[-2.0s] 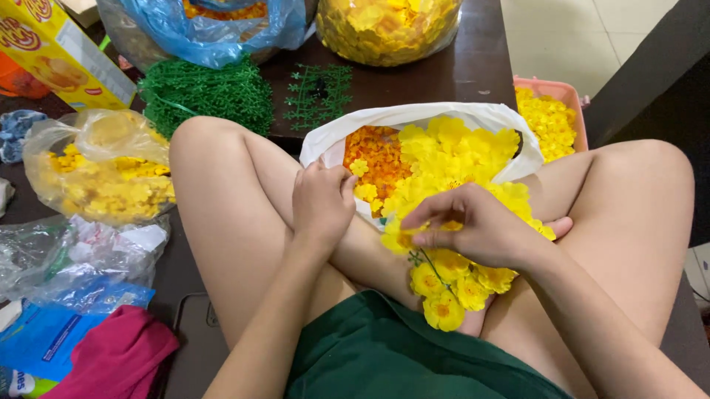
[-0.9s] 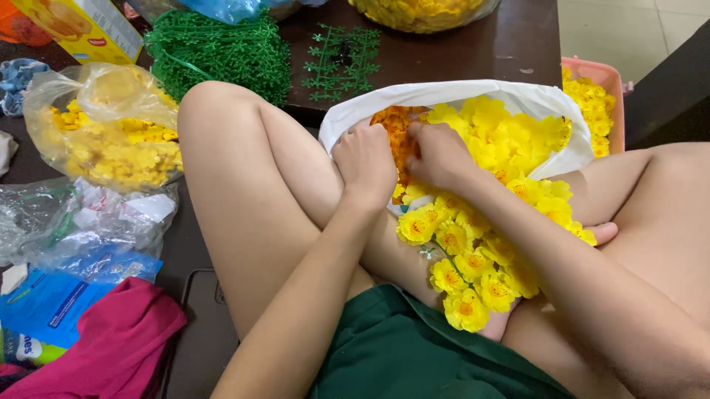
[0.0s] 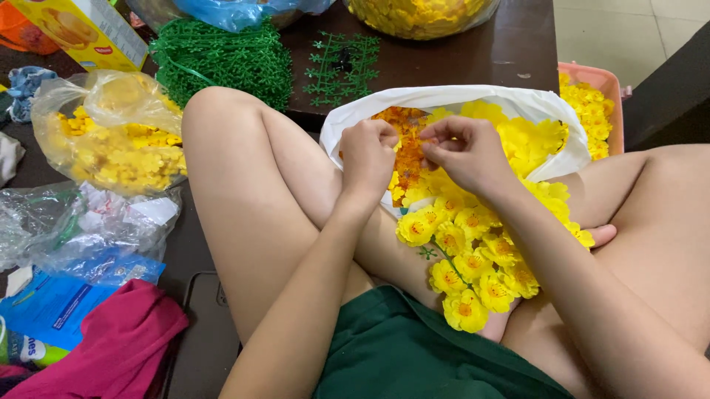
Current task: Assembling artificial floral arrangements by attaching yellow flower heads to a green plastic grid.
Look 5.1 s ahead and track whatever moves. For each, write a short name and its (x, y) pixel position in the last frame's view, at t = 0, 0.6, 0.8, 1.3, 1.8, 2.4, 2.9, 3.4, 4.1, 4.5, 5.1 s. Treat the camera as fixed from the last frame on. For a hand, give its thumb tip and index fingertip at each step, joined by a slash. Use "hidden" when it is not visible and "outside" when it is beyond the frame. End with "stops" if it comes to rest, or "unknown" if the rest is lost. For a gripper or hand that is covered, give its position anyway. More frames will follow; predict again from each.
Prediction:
yellow flower head: (424, 139) (461, 152) (467, 157) (462, 156) (468, 155) (484, 153) (482, 140) (484, 138) (506, 139) (498, 138) (481, 139)
left hand: (392, 134)/(397, 138) (401, 151)/(396, 155) (427, 136)/(423, 142) (461, 147)/(459, 143) (467, 150)/(467, 150) (455, 137)/(456, 123) (474, 135)/(477, 128) (471, 134)/(478, 128) (457, 137)/(457, 110) (463, 110)/(460, 110) (466, 135)/(464, 131)
right hand: (423, 149)/(422, 135) (463, 159)/(461, 146) (466, 160)/(467, 152) (467, 157)/(472, 152) (472, 157)/(478, 153) (479, 157)/(497, 131) (485, 146)/(496, 139) (490, 143)/(499, 139) (495, 144)/(519, 120) (486, 147)/(500, 129) (476, 154)/(486, 141)

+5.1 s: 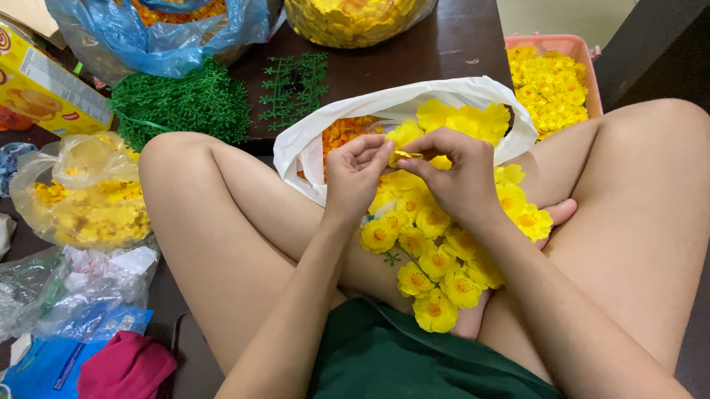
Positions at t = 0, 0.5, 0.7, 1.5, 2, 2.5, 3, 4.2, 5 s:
grid panel covered with yellow flowers: (451, 242) (451, 242) (451, 242) (451, 242) (451, 242) (443, 231) (447, 217) (453, 209) (425, 238)
yellow flower head: (405, 145) (409, 140) (411, 140) (411, 150) (415, 216) (410, 217) (407, 230) (403, 231) hidden
left hand: (391, 143)/(392, 138) (396, 145)/(400, 138) (396, 143)/(402, 135) (366, 205)/(370, 205) (398, 258)/(381, 281) (386, 244)/(385, 242) (382, 241)/(394, 224) (395, 234)/(395, 218) (338, 172)/(386, 203)
right hand: (400, 161)/(406, 147) (406, 149)/(416, 145) (405, 150)/(422, 138) (401, 157)/(411, 145) (407, 222)/(414, 207) (399, 226)/(400, 206) (409, 233)/(420, 225) (402, 232)/(411, 226) (379, 275)/(385, 256)

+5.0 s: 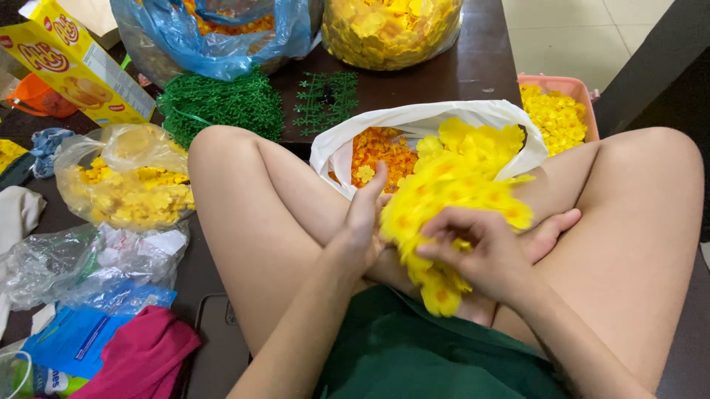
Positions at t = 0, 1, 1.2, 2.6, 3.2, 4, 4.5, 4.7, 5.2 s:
grid panel covered with yellow flowers: (453, 226) (439, 112) (556, 27) (546, 109) stops
yellow flower head: hidden hidden hidden hidden (407, 161) (403, 174) (420, 173) (445, 164) (448, 162)
left hand: (387, 158)/(417, 195) (347, 125)/(340, 118) (334, 143)/(341, 139) (353, 178)/(354, 157) (389, 156)/(389, 153) (400, 160)/(406, 157) (407, 144)/(411, 153) (417, 139)/(410, 138) (422, 134)/(414, 130)
right hand: (415, 250)/(421, 234) (456, 96)/(457, 88) (583, 19)/(554, 11) (380, 169)/(380, 163) (409, 166)/(412, 152) (403, 168)/(410, 159) (418, 169)/(425, 157) (446, 160)/(453, 148) (450, 158)/(457, 142)

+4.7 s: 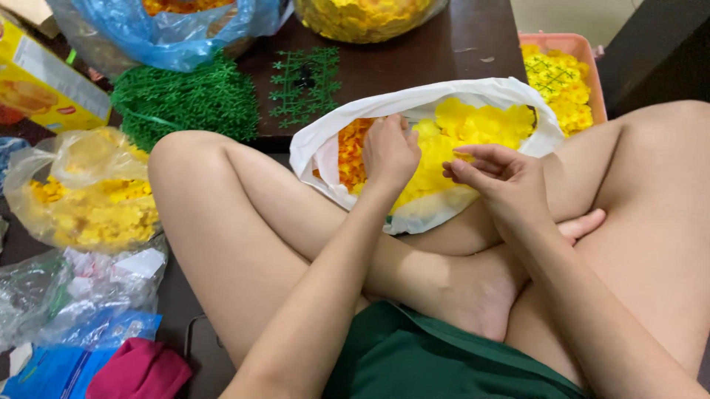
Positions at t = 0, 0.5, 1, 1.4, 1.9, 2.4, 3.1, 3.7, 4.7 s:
yellow flower head: (448, 166) (451, 164) (441, 155) (445, 156) (472, 152) (475, 148) (439, 164) (436, 161) (441, 158)
left hand: (412, 133)/(403, 130) (417, 127)/(407, 122) (435, 145)/(434, 139) (439, 150)/(439, 141) (442, 122)/(438, 114) (419, 126)/(420, 115) (413, 146)/(410, 144) (421, 150)/(421, 145) (421, 142)/(426, 140)
right hand: (449, 163)/(456, 146) (454, 160)/(461, 140) (439, 170)/(446, 154) (440, 165)/(450, 152) (466, 157)/(476, 140) (472, 153)/(479, 136) (434, 180)/(440, 153) (433, 179)/(441, 162) (430, 174)/(439, 157)

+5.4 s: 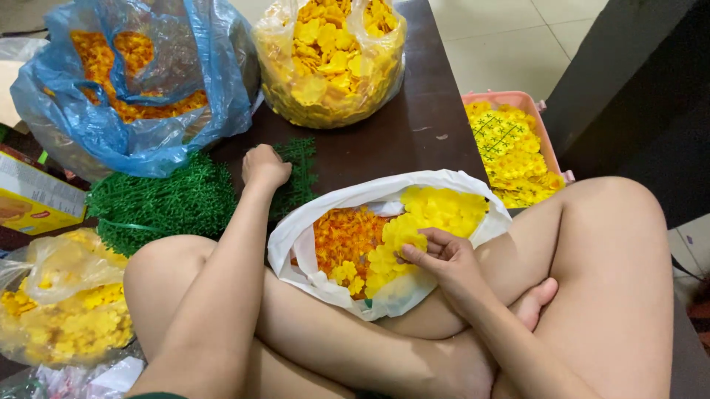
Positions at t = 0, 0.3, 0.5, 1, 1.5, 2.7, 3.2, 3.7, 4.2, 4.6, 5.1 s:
yellow flower head: (409, 241) (406, 242) (406, 244) (408, 243) (385, 259) (297, 169) (316, 155) (323, 130) (461, 237) (353, 166) (319, 105)
green plastic grid: (291, 175) (287, 177) (285, 179) (284, 174) (289, 173) (286, 160) (276, 150) (246, 147) (287, 161) (296, 160) (292, 157)
left hand: (288, 165)/(284, 173) (288, 153)/(272, 160) (282, 169)/(270, 173) (269, 138)/(259, 145) (271, 162)/(260, 171) (286, 170)/(283, 169) (271, 178)/(270, 182) (258, 189)/(256, 194) (260, 186)/(251, 190) (262, 180)/(260, 182) (250, 172)/(250, 172)
right hand: (405, 247)/(407, 241) (400, 247)/(402, 241) (403, 247)/(403, 241) (402, 249)/(401, 243) (380, 265)/(380, 254) (268, 196)/(294, 162) (292, 171)/(311, 148) (291, 149)/(317, 121) (427, 259)/(450, 227) (333, 194)/(349, 155) (298, 119)/(323, 102)

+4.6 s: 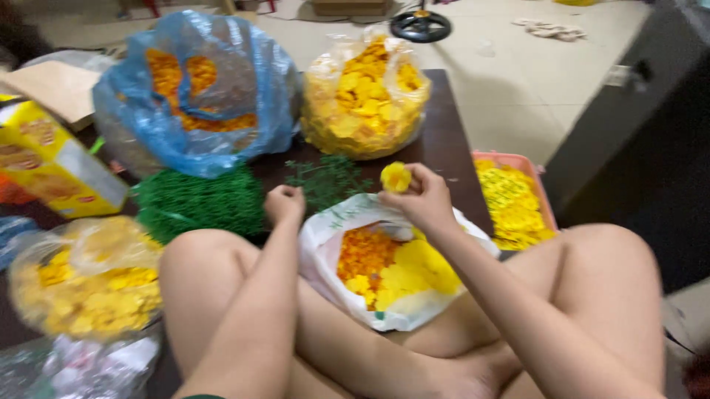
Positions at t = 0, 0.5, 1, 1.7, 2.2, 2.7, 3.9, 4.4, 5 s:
yellow flower head: (395, 177) (362, 134) (400, 154) (478, 273) (456, 292) (437, 297) (446, 302) stops
green plastic grid: (330, 180) (331, 173) (366, 191) (422, 333) (449, 372) (443, 379) stops
left hand: (298, 191)/(296, 193) (295, 180)/(295, 181) (280, 156)/(286, 155) (453, 249)/(449, 258) (442, 299)/(437, 290) (436, 309)/(429, 285) (437, 298)/(437, 290) (437, 302)/(438, 294) (442, 303)/(442, 298)
right hand: (376, 197)/(391, 169) (345, 142)/(365, 132) (374, 162)/(391, 152) (470, 271)/(487, 268) (459, 290)/(459, 281) (434, 308)/(445, 298) (446, 308)/(453, 298) (451, 311)/(456, 305) (451, 310)/(456, 305)

